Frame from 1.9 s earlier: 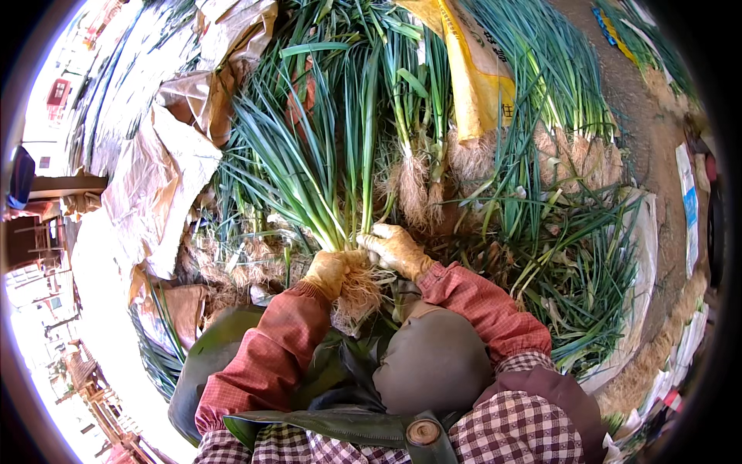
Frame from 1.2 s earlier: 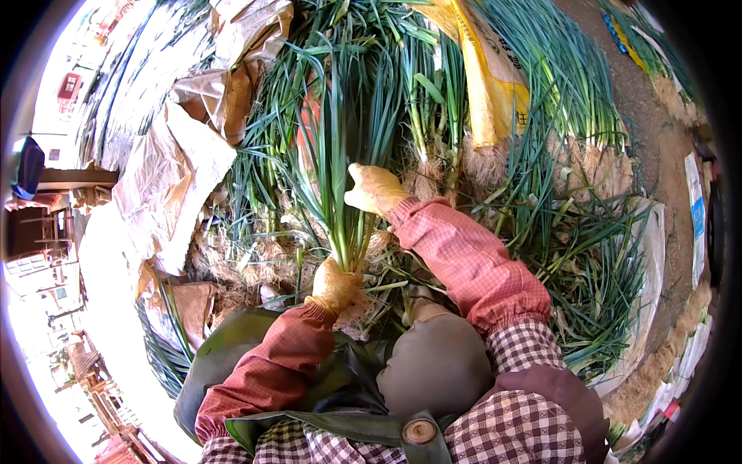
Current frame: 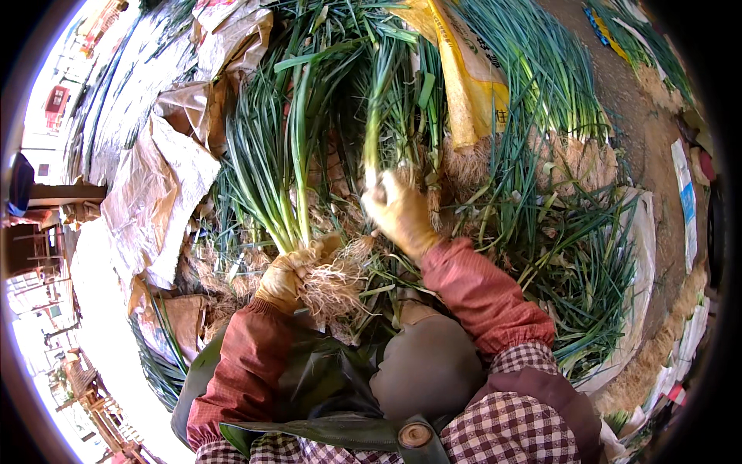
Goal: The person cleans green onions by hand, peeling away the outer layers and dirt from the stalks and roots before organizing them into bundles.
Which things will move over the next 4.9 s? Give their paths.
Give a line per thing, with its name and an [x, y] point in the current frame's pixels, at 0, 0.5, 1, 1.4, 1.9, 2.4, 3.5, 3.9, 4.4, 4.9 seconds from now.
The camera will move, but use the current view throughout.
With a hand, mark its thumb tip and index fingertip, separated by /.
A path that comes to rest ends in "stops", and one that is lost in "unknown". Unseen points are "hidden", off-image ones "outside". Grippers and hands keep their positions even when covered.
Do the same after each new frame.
bunch of green onions: [285, 203] [316, 205] [304, 204] [318, 205] [333, 207] [332, 210] [206, 196] [312, 194] [316, 201] [319, 212]
single green onion: [374, 128] [365, 159] [359, 190] [369, 177] [382, 175] [370, 195] hidden hidden hidden hidden
small clump of green onions: [408, 119] [408, 119] [408, 119] [408, 119] [408, 119] [408, 119] [408, 119] [419, 129] [383, 164] [382, 165]
left hand: [319, 251]/[329, 247] [347, 254]/[354, 251] [331, 253]/[341, 247] [348, 262]/[351, 260] [354, 268]/[365, 262] [360, 267]/[366, 266] [242, 292]/[271, 244] [338, 254]/[344, 243] [348, 250]/[351, 250] [348, 274]/[357, 265]
right hand: [372, 194]/[378, 191] [354, 221]/[356, 221] [438, 157]/[429, 157] [356, 238]/[356, 235] [372, 210]/[364, 217] [363, 274]/[365, 271] [467, 210]/[469, 215] [410, 168]/[418, 170] [357, 245]/[365, 243] [361, 187]/[358, 186]

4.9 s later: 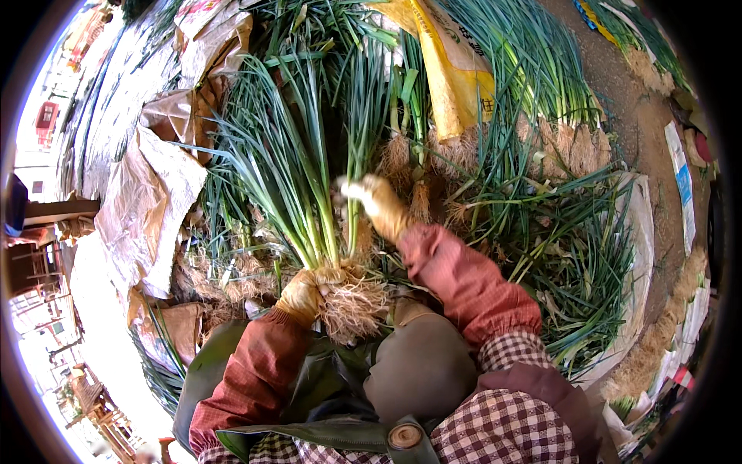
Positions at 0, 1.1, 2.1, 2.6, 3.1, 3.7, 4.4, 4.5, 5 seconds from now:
bunch of green onions: [305, 215] [302, 210] [297, 216] [277, 204] [292, 205] [297, 201] [306, 207] [317, 206] [313, 209]
small clump of green onions: [361, 162] [361, 162] [361, 162] [344, 177] [354, 175] [354, 177] [369, 183] [371, 182] [351, 191]
left hand: [336, 275]/[346, 266] [344, 274]/[346, 266] [332, 277]/[339, 268] [318, 259]/[322, 253] [325, 260]/[330, 253] [327, 252]/[334, 243] [338, 258]/[346, 248] [343, 259]/[353, 250] [336, 263]/[345, 255]
right hand: [345, 187]/[343, 186] [336, 224]/[335, 222] [352, 219]/[352, 225] [337, 212]/[335, 222] [375, 170]/[375, 160] [430, 204]/[437, 188] [378, 205]/[366, 218] [366, 205]/[354, 214] [370, 261]/[373, 255]

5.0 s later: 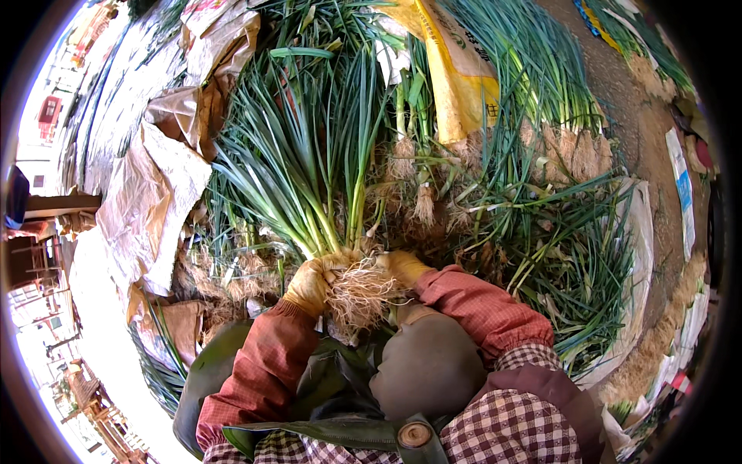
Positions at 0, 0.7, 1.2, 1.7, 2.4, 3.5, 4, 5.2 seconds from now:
bunch of green onions: [319, 209] [329, 203] [318, 209] [315, 209] [321, 201] [310, 210] [283, 209] [345, 168]
left hand: [341, 263]/[351, 255] [350, 259]/[360, 250] [326, 261]/[340, 252] [330, 266]/[338, 256] [342, 253]/[349, 244] [336, 282]/[346, 271] [283, 261]/[305, 248] [301, 280]/[260, 228]
right hand: [374, 261]/[378, 255] [359, 237]/[359, 238] [364, 186]/[361, 195] [364, 243]/[379, 242] [417, 188]/[416, 186] [323, 217]/[328, 222] [380, 176]/[368, 187] [328, 166]/[323, 164]

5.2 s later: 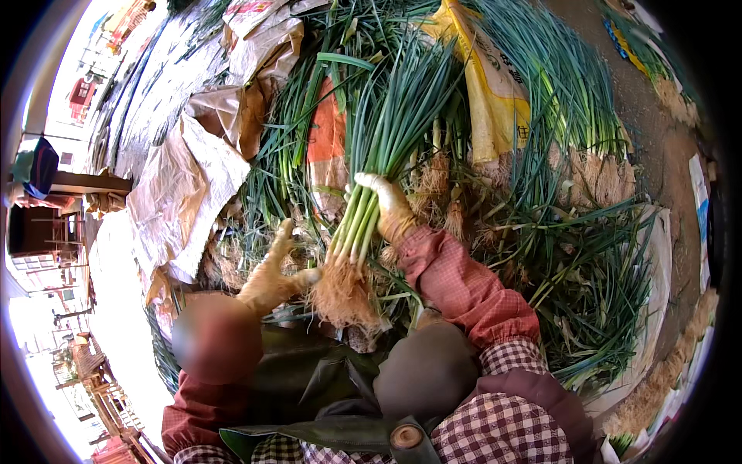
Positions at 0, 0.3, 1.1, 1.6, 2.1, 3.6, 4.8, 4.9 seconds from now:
bunch of green onions: [373, 180] [343, 224] [174, 265] [107, 345] [155, 445] hidden hidden hidden
handful of onion leaf scraps: hidden hidden hidden hidden hidden [452, 262] [470, 251] [520, 264]
left hand: [325, 281]/[289, 230] [274, 305]/[270, 278] [187, 360]/[176, 333] [129, 378]/[134, 371] [174, 440]/[177, 441] [226, 419]/[223, 416] [146, 332]/[142, 320] [144, 329]/[140, 317]
right hand: [358, 176]/[353, 175] [467, 130]/[456, 133] [206, 311]/[231, 316] [553, 190]/[553, 152] [499, 144]/[497, 137] [429, 248]/[454, 212] [495, 275]/[499, 257] [542, 301]/[549, 284]

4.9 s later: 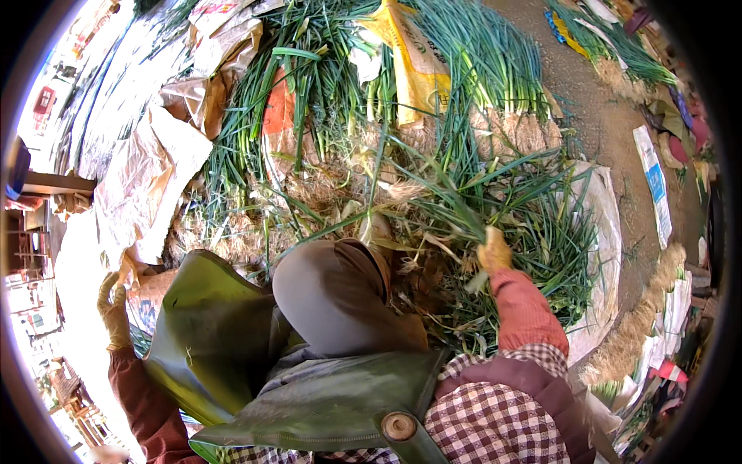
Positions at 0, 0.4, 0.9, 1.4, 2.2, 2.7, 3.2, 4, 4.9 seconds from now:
handful of onion peels and leaves: hidden [323, 250] [323, 250] [324, 246] [540, 293] hidden hidden hidden hidden
left hand: [119, 284]/[115, 274] [154, 231]/[153, 207] [198, 285]/[197, 256] [193, 293]/[190, 258] [126, 275]/[129, 269] [182, 276]/[183, 274] [173, 268]/[174, 268] [150, 255]/[152, 256] [237, 172]/[238, 166]
right hand: [484, 247]/[488, 231] [497, 305]/[505, 285] [328, 229]/[348, 195] [342, 257]/[334, 251] [513, 322]/[522, 305] [419, 325]/[420, 324] [427, 181]/[433, 177] [462, 329]/[470, 335] [491, 131]/[515, 130]

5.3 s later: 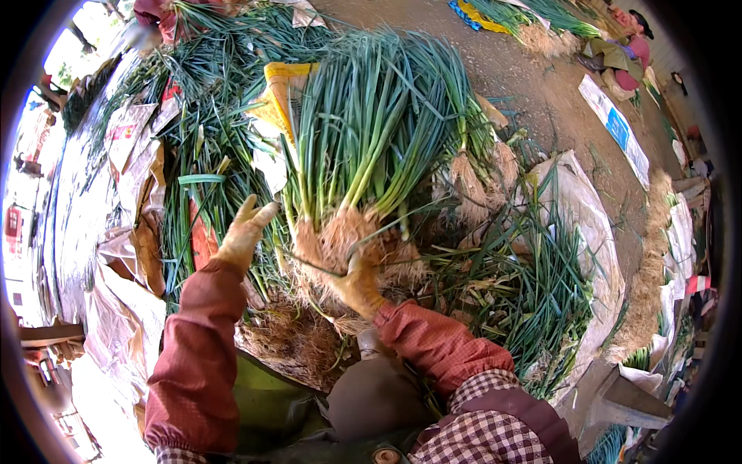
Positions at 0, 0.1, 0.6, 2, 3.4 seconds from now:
large bundle of green onions: [362, 162] [347, 178] [347, 187] [217, 236] [217, 236]
loose bundle of green onions: [473, 139] [473, 139] [473, 139] [473, 139] [426, 120]
left hand: [270, 211]/[251, 201] [303, 211]/[269, 200] [310, 224]/[293, 216] [226, 318]/[197, 301] [349, 185]/[311, 148]
right hand: [325, 268]/[347, 238] [342, 300]/[348, 279] [362, 218]/[372, 218] [452, 200]/[482, 165] [477, 162]/[506, 151]

